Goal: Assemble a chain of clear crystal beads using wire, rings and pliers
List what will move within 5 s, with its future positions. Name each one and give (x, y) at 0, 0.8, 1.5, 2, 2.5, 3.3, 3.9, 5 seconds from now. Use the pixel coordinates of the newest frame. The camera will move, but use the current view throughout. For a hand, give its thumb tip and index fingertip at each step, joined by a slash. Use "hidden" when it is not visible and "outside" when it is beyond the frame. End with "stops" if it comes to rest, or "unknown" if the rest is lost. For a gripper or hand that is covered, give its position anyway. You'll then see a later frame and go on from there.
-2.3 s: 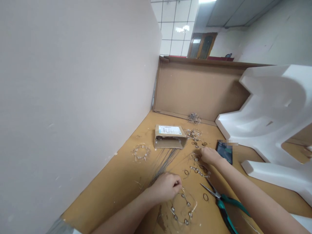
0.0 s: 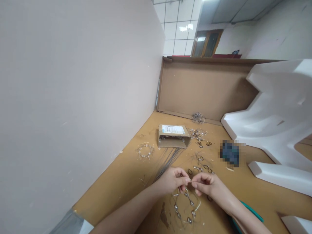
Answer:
green-handled needle-nose pliers: (239, 207) (239, 207) (225, 198) (219, 195) (200, 177) (232, 191) (222, 193) hidden
short thin silver wire: (191, 181) (190, 186) (184, 182) (182, 183) (184, 185) (186, 187) (192, 193) (194, 189)
left hand: (192, 180)/(188, 182) (192, 181)/(187, 181) (192, 179)/(186, 181) (190, 177)/(187, 179) (188, 184)/(187, 187) (192, 183)/(188, 184) (191, 189)/(189, 190) (196, 190)/(192, 192)
right hand: (191, 182)/(193, 186) (189, 188)/(194, 191) (237, 227)/(227, 198) (243, 204)/(235, 203) (215, 205)/(202, 183) (239, 205)/(235, 191) (234, 194)/(225, 185) unknown

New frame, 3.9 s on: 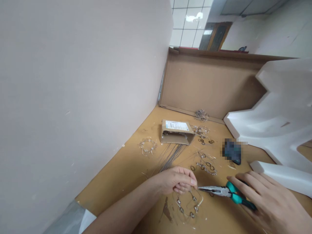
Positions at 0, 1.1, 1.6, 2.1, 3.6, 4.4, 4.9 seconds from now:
green-handled needle-nose pliers: (229, 192) hidden hidden (234, 193) (222, 192) (227, 194) (229, 195)
short thin silver wire: (197, 189) (198, 186) (199, 178) (197, 172) (197, 173) (190, 174) (196, 172)
left hand: (196, 186)/(194, 187) (201, 187)/(196, 188) (201, 185)/(193, 183) (196, 175)/(190, 178) (197, 178)/(192, 180) (192, 170)/(188, 173) (195, 176)/(191, 179)

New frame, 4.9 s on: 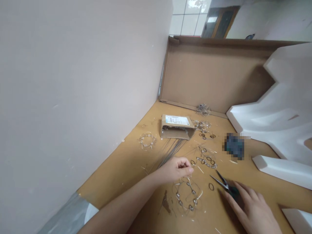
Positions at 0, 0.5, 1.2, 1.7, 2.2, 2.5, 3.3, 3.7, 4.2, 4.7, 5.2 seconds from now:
green-handled needle-nose pliers: (229, 189) (249, 192) stops
crystal bead and wire chain: (187, 195) (187, 195) (187, 195) (189, 186) (191, 190) (194, 187) stops
short thin silver wire: (195, 166) (195, 176) (197, 178) (203, 183) (201, 181) (203, 178) stops
left hand: (194, 171)/(190, 174) (195, 178)/(193, 179) (184, 179)/(179, 177) (192, 169)/(187, 170) (196, 180)/(195, 176) (196, 174)/(193, 174) (196, 168)/(193, 172) (195, 165)/(193, 171) stops
right hand: (228, 193)/(231, 184) (197, 175)/(194, 173) (202, 175)/(201, 177) (205, 177)/(204, 184) (203, 180)/(202, 185) (206, 177)/(205, 180) stops

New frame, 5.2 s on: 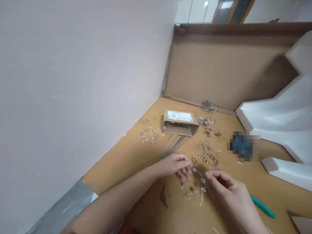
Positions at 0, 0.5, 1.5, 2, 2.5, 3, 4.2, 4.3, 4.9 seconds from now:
crystal bead and wire chain: (194, 184) (194, 184) (192, 184) (191, 187) (191, 187) (190, 188) (191, 183) (190, 184) (192, 195)
left hand: (195, 163)/(192, 168) (195, 162)/(192, 168) (195, 170)/(192, 170) (197, 172)/(193, 175) (197, 174)/(195, 175) (198, 178)/(202, 169) (192, 162)/(192, 164) (193, 165)/(193, 168) (194, 175)/(197, 179)
right hand: (206, 175)/(206, 177) (206, 174)/(205, 176) (203, 173)/(202, 175) (205, 173)/(202, 173) (202, 174)/(201, 176) (200, 174)/(198, 177) (199, 172)/(198, 178) (196, 175)/(197, 179) (199, 184)/(198, 184)

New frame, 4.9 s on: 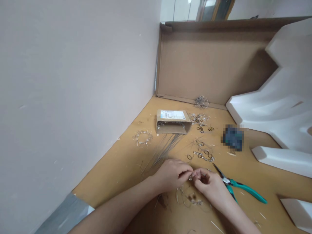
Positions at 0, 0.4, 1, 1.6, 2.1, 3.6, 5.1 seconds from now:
left hand: (190, 173)/(193, 176) (188, 174)/(188, 176) (189, 176)/(186, 178) (188, 178)/(185, 179) (190, 177)/(187, 179) (190, 174)/(191, 178) (187, 178)/(185, 182)
right hand: (196, 180)/(195, 181) (195, 179)/(190, 176) (193, 179)/(189, 171) (193, 176)/(193, 181) (194, 175)/(193, 179) (196, 173)/(197, 175) (194, 174)/(195, 178)

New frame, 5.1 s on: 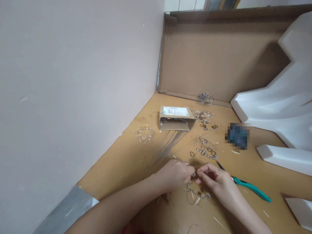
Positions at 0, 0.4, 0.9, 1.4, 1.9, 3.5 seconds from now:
crystal bead and wire chain: (196, 190) (196, 193) (197, 187) (197, 184) (198, 186) (199, 192)
left hand: (190, 175)/(187, 179) (193, 176)/(190, 179) (193, 170)/(194, 172) (190, 169)/(193, 173) (190, 169)/(191, 173) (197, 168)/(197, 171)
right hand: (197, 171)/(198, 175) (197, 172)/(198, 176) (201, 170)/(203, 173) (202, 166)/(204, 171) (203, 170)/(204, 174) (245, 205)/(242, 182)

